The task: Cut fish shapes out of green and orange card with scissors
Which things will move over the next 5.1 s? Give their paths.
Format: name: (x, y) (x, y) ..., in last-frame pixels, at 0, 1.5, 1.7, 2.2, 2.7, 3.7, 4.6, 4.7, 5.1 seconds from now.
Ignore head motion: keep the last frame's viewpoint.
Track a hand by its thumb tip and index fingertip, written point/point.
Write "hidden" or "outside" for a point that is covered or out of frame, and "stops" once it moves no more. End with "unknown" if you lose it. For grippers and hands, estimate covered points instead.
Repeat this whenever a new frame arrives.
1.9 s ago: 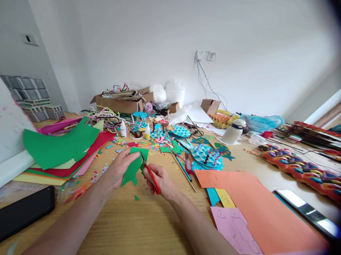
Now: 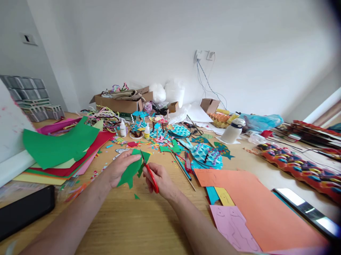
red-handled scissors: (150, 174) (172, 157) (171, 156) (163, 158) (163, 157) (159, 163) stops
green card fish cutout: (132, 168) (152, 154) (148, 158) (140, 160) (139, 160) (135, 142) (138, 139) stops
left hand: (143, 156)/(143, 158) (141, 153)/(141, 155) (154, 168)/(151, 163) (146, 164)/(143, 173) (145, 164)/(142, 176) (151, 143)/(151, 147) (154, 141)/(154, 144) stops
right hand: (141, 166)/(146, 177) (163, 153)/(167, 153) (161, 155)/(165, 156) (152, 159)/(156, 160) (155, 156)/(157, 158) (153, 155)/(155, 166) stops

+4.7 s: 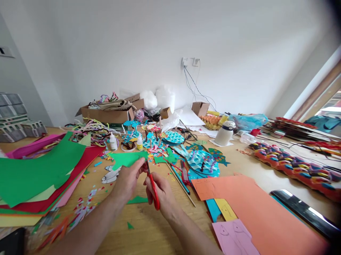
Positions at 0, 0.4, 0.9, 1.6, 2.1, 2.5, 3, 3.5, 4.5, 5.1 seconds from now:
red-handled scissors: (152, 184) (152, 184) (152, 184) (152, 185) (151, 184) (150, 185) (148, 188) (147, 190) stops
green card fish cutout: (127, 159) (127, 160) (127, 159) (126, 159) (127, 157) (126, 154) (121, 158) (120, 161) (120, 159) (122, 159)
left hand: (145, 159)/(145, 162) (145, 159)/(145, 162) (144, 159)/(144, 162) (143, 159)/(143, 161) (142, 159)/(143, 163) (141, 160)/(142, 163) (138, 163)/(137, 164) (136, 165)/(136, 165) (136, 166)/(135, 168) (135, 166)/(135, 168)
right hand: (144, 177)/(148, 188) (144, 177)/(148, 187) (144, 176)/(148, 188) (143, 176)/(147, 188) (143, 177)/(147, 190) (142, 178)/(147, 191) (138, 182)/(142, 195) stops

